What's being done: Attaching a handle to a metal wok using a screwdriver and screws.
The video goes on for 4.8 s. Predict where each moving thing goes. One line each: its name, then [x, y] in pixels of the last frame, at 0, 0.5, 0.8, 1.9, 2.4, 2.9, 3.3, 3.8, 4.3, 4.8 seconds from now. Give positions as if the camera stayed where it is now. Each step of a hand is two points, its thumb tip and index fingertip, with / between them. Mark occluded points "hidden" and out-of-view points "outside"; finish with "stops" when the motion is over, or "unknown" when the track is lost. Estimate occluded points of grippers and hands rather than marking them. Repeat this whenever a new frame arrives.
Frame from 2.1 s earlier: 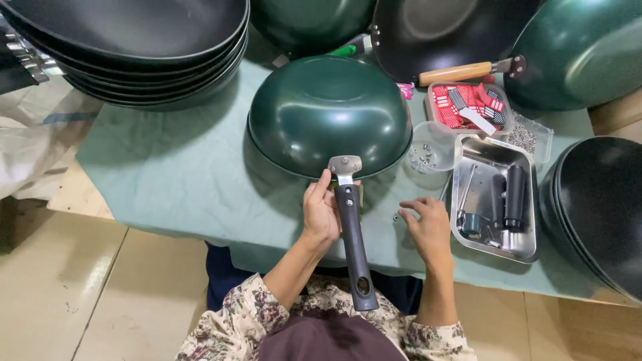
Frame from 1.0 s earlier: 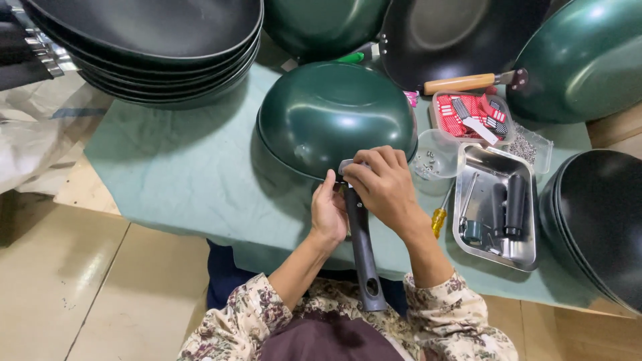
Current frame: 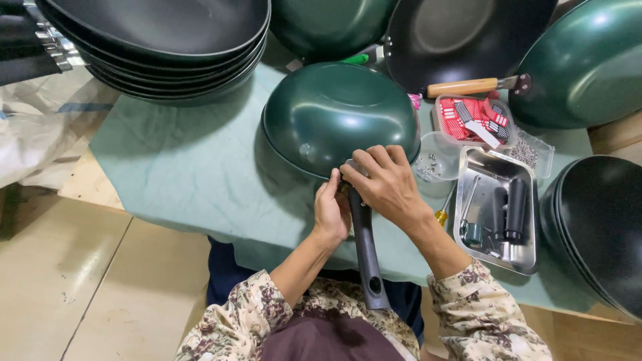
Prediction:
right hand: [351, 162]/[347, 168] [351, 161]/[352, 171] [346, 166]/[350, 170] [370, 167]/[343, 163] [371, 171]/[361, 178] [355, 167]/[343, 169] [353, 171]/[349, 172] [367, 166]/[359, 174] [345, 172]/[345, 168] [343, 171]/[353, 171]

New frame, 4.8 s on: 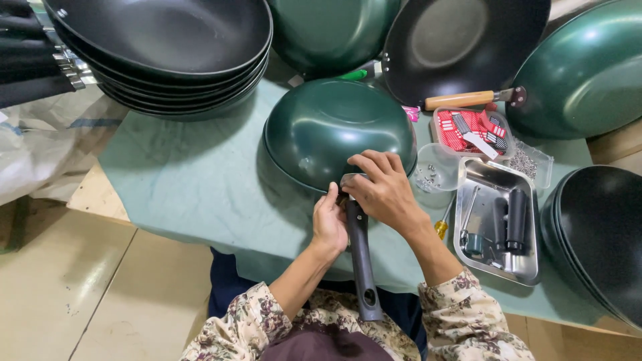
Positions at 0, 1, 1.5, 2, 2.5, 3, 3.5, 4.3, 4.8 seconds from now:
green wok with black interior and long handle: [339, 137] [336, 140] [339, 139] [339, 139] [342, 140] [355, 161] [372, 164] [350, 167] [346, 164]
yellow-green and black packet: hidden [363, 224] [370, 221] [377, 218] [407, 219] [418, 234] stops
left hand: [334, 184]/[339, 199] [328, 186]/[335, 195] [319, 189]/[327, 200] [319, 190]/[328, 199] [310, 191]/[325, 196] [258, 205]/[264, 193] [253, 183]/[261, 167] [261, 158]/[275, 141] [257, 153]/[279, 138]
right hand: [343, 181]/[352, 181] [351, 184]/[353, 181] [345, 212]/[361, 203] [386, 210]/[391, 194] [410, 189]/[436, 161] [410, 166]/[430, 152] [449, 172]/[446, 179] [429, 152]/[430, 154] [417, 148]/[420, 145]

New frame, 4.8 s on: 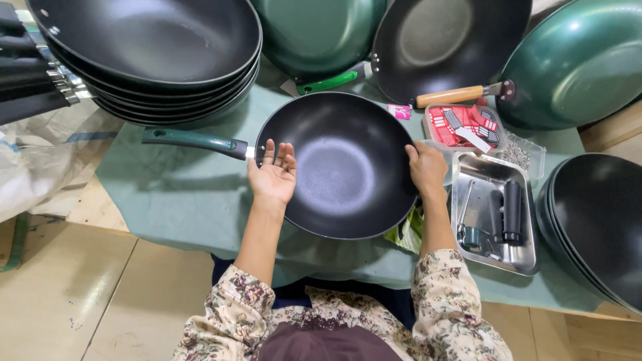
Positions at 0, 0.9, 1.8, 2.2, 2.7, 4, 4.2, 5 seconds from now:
green wok with black interior and long handle: [336, 165] [285, 162] [285, 162] [285, 162] [285, 162] [357, 164] stops
yellow-handled screwdriver: hidden [395, 219] [421, 226] [369, 178] [335, 148] [332, 147] [329, 147] [327, 148]
left hand: [250, 159]/[271, 143] [387, 204]/[400, 205] [394, 203]/[406, 200] [345, 172]/[353, 156] [256, 173]/[258, 166] [274, 144]/[269, 147] [273, 143]/[269, 149] [272, 145]/[273, 156]
right hand: [408, 146]/[411, 144] [405, 232]/[404, 221] [429, 262]/[435, 242] [408, 197]/[400, 184] [372, 147]/[363, 136] [368, 145]/[358, 137] [366, 144]/[356, 137] [360, 145]/[358, 138]

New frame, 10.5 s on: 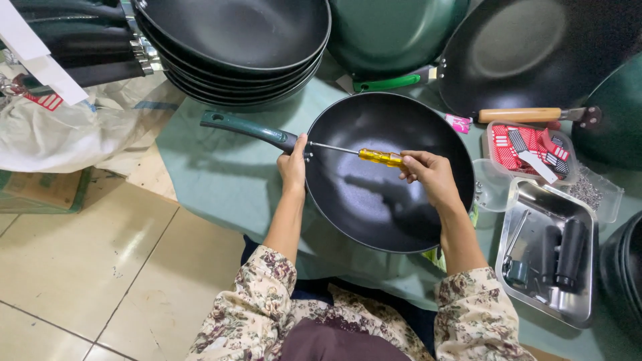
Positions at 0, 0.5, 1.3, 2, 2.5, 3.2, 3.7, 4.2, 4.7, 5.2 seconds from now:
left hand: [308, 137]/[308, 148] [309, 136]/[308, 147] [311, 134]/[309, 147] [310, 135]/[308, 147] [300, 151]/[299, 151] [302, 147]/[308, 150] stops

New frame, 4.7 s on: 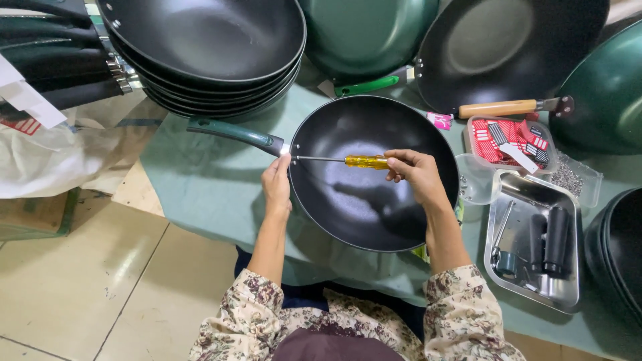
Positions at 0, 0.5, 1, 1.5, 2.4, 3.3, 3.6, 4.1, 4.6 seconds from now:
right hand: [388, 161]/[386, 153] [390, 160]/[388, 156] [389, 164]/[388, 162] [387, 167]/[388, 165] [388, 166]/[388, 164] [389, 165]/[388, 164] [386, 176]/[387, 165] stops

